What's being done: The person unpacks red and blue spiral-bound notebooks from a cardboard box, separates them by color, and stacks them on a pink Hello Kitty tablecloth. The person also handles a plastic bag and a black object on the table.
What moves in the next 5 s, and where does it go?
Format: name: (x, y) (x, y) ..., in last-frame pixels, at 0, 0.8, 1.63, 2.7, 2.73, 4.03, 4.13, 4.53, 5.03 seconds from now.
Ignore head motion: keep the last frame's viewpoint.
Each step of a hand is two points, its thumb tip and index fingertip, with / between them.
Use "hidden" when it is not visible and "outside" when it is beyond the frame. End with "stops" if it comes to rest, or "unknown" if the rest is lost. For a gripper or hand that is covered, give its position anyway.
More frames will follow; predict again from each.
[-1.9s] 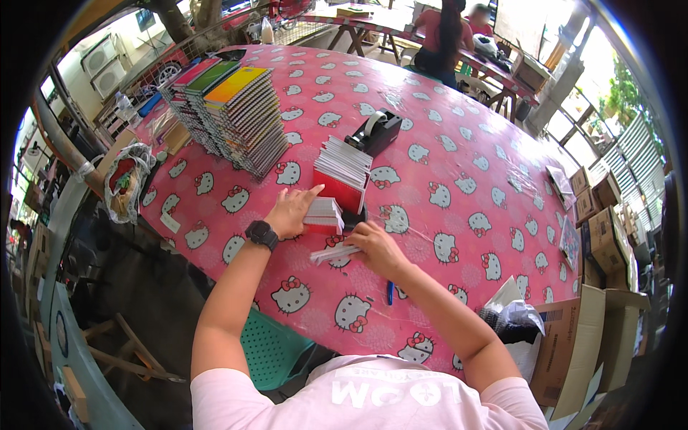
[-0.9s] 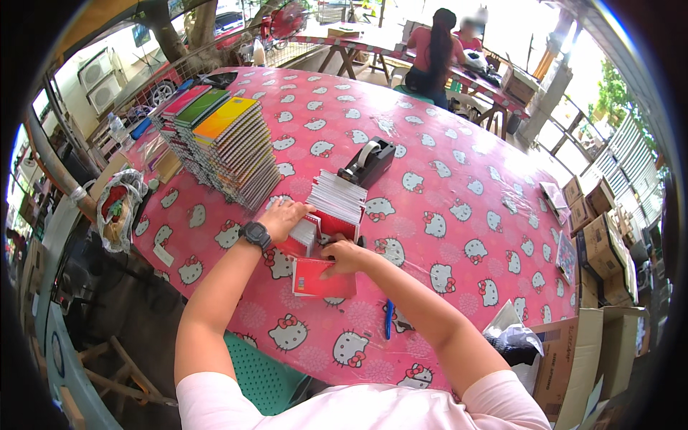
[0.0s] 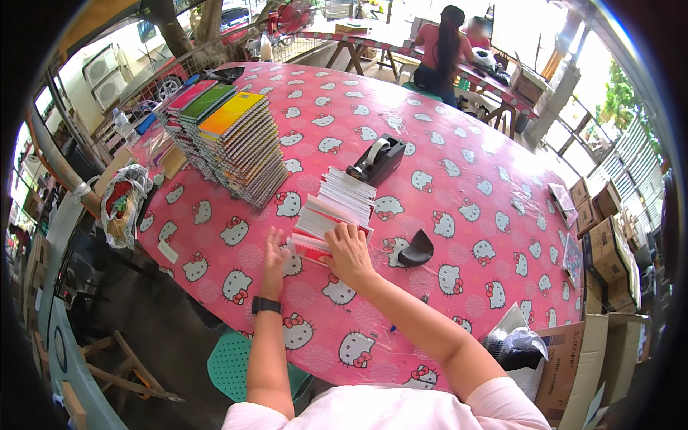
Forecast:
small stack of red notebooks: (313, 243) (316, 257) (322, 260) (322, 259) (322, 260) (324, 263) (320, 266) (319, 269) (326, 249)
thin bunch of red notebooks: (331, 219) (318, 233) hidden hidden hidden hidden hidden hidden hidden
a few red notebooks: (337, 224) (337, 224) (329, 225) (326, 224) (327, 225) (348, 217) (320, 232) (319, 234) (335, 218)
left hand: (292, 254)/(273, 228) (304, 261)/(299, 221) (303, 263)/(313, 236) (304, 265)/(313, 228) (304, 266)/(313, 228) (305, 273)/(314, 234) (302, 275)/(310, 235) (302, 274)/(308, 240) (315, 262)/(320, 212)
right hand: (322, 261)/(330, 236) (329, 240)/(335, 235) (343, 229)/(346, 223) (340, 232)/(345, 231) (341, 232)/(346, 232) (343, 229)/(347, 220) (329, 239)/(332, 227) (333, 257)/(332, 236) (342, 243)/(350, 215)

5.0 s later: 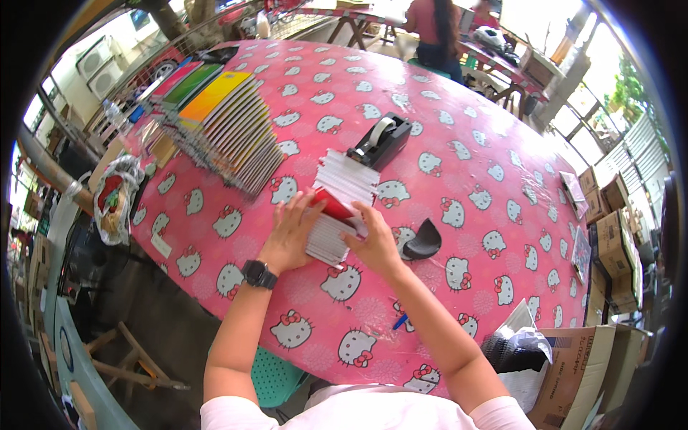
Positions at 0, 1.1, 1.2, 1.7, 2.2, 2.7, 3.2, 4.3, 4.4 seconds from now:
small stack of red notebooks: (328, 241) (340, 238) (340, 236) (322, 224) (324, 230) (330, 235) stops
open cardboard box: (586, 374) (586, 374) (586, 374) (586, 374) (586, 374) (586, 374) (586, 374) (594, 365) (597, 364)
left hand: (316, 253)/(322, 200) (319, 263)/(343, 203) (319, 260)/(333, 196) (309, 249)/(265, 196) (303, 247)/(296, 210) (299, 274)/(268, 248) (327, 272)/(308, 248) (588, 401)/(582, 386) (593, 378)/(582, 365)
right hand: (346, 235)/(355, 203) (355, 252)/(373, 220) (359, 248)/(388, 219) (332, 236)/(361, 216) (317, 255)/(356, 228) (453, 344)/(457, 324) unknown

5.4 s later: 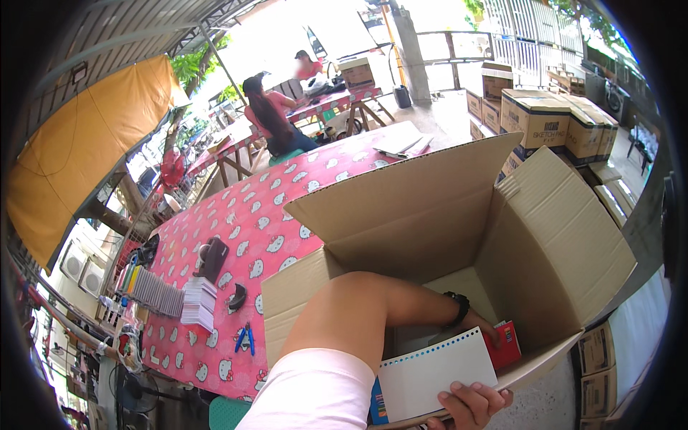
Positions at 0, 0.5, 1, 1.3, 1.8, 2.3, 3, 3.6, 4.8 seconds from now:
thick bundle of red spiral notebooks: (503, 345) (505, 347) (470, 254) (205, 282) (186, 323) (188, 344) (213, 349) (214, 354) (212, 359)
open cardboard box: (451, 279) (458, 279) (450, 302) (432, 299) (408, 315) stops
left hand: (498, 345)/(496, 353) (492, 349)/(497, 351) (475, 226)/(484, 204) (219, 235)/(262, 197) (195, 318)/(217, 299) (194, 347)/(214, 340) (215, 351)/(230, 347) (216, 357)/(231, 352) (225, 361)/(219, 352)
right hand: (430, 421)/(442, 395) (433, 418)/(442, 393) (431, 409)/(445, 386) (443, 410)/(459, 384) (237, 423)/(233, 382) (216, 337)/(236, 321) (243, 349)/(261, 333) (244, 350)/(262, 334) (243, 331)/(255, 322)

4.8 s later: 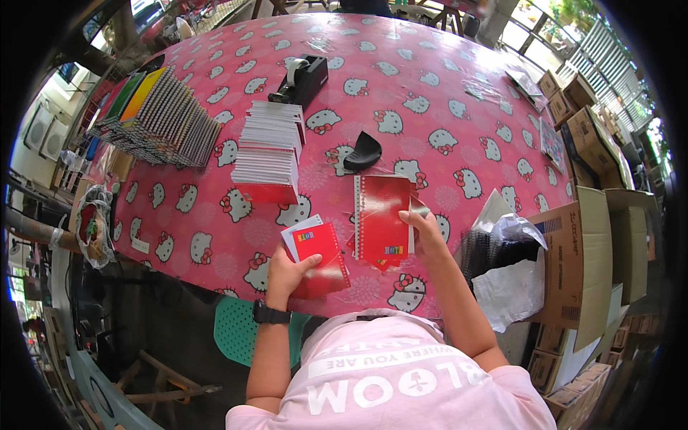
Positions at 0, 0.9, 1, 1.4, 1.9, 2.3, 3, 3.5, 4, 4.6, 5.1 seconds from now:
thick bundle of red spiral notebooks: (316, 259) (229, 215) (240, 221) (252, 231) (249, 239) (244, 219) (248, 204) stops
bunch of red spiral notebooks: (383, 219) (313, 260) (313, 260) (313, 260) (313, 260) (313, 260) (308, 257) (314, 260) (302, 260) (314, 274) (319, 277)
left hand: (316, 256)/(290, 238) (221, 230)/(220, 194) (225, 231)/(230, 196) (251, 233)/(208, 198) (256, 255)/(209, 213) (250, 228)/(198, 198) (280, 249)/(242, 227) (307, 260)/(290, 251) (294, 265)/(291, 250) (313, 282)/(301, 259) (309, 292)/(298, 275)
right hand: (400, 215)/(398, 201) (355, 251)/(351, 223) (355, 254)/(350, 230) (359, 254)/(358, 229) (344, 245)/(344, 218) (344, 235)/(340, 212) (322, 268)/(329, 229) (328, 257)/(338, 238) (333, 267)/(332, 243) (331, 257)/(330, 250) (326, 274)/(322, 261)

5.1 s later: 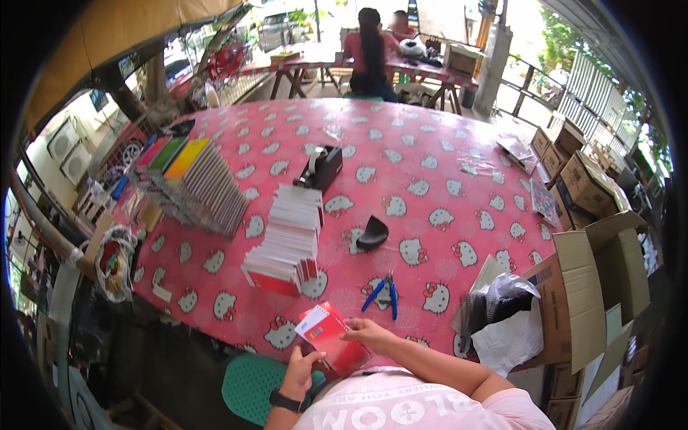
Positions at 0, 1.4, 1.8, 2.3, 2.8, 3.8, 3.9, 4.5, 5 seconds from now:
bunch of red spiral notebooks: (333, 339) (255, 301) (269, 295) (268, 289) (268, 289) hidden hidden hidden hidden
blue spiral notebook: hidden hidden hidden hidden hidden (525, 313) (524, 313) (537, 305) (609, 274)
left hand: (323, 352)/(313, 337) (277, 313)/(250, 301) (277, 314)/(229, 290) (244, 302)/(218, 283) (433, 243)/(438, 218) (526, 295)/(534, 295) (526, 294)/(532, 294) (539, 284)/(541, 288) (603, 261)/(604, 259)
right hand: (340, 337)/(336, 326) (278, 311)/(265, 280) (303, 331)/(312, 290) (386, 371)/(374, 338) (613, 350)/(618, 334) (583, 376)/(592, 361) (583, 376)/(592, 361) (584, 379)/(591, 365) (595, 361)/(596, 348)

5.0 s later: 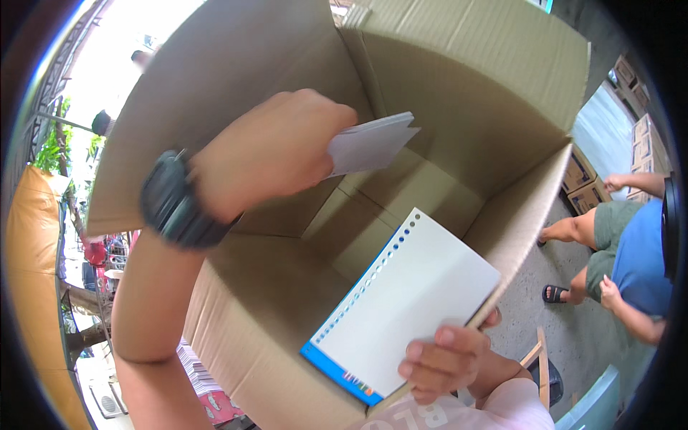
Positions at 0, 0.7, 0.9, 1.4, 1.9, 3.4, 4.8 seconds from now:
blue spiral notebook: (368, 145) (398, 361) (388, 338) (392, 331) (395, 322) (406, 324) (416, 299)
open cardboard box: (371, 215) (345, 224) stops
left hand: (319, 150)/(330, 133) (373, 374)/(373, 260) (349, 383)/(329, 252) (357, 365)/(369, 244) (404, 309)/(360, 178) (272, 180)/(206, 126) (99, 291)/(89, 240)
right hand: (411, 392)/(396, 370) (515, 285)/(544, 204) (447, 236)/(461, 164) (444, 228)/(448, 191) (469, 205)/(482, 189) (578, 389)/(600, 309) (486, 276)/(492, 242)

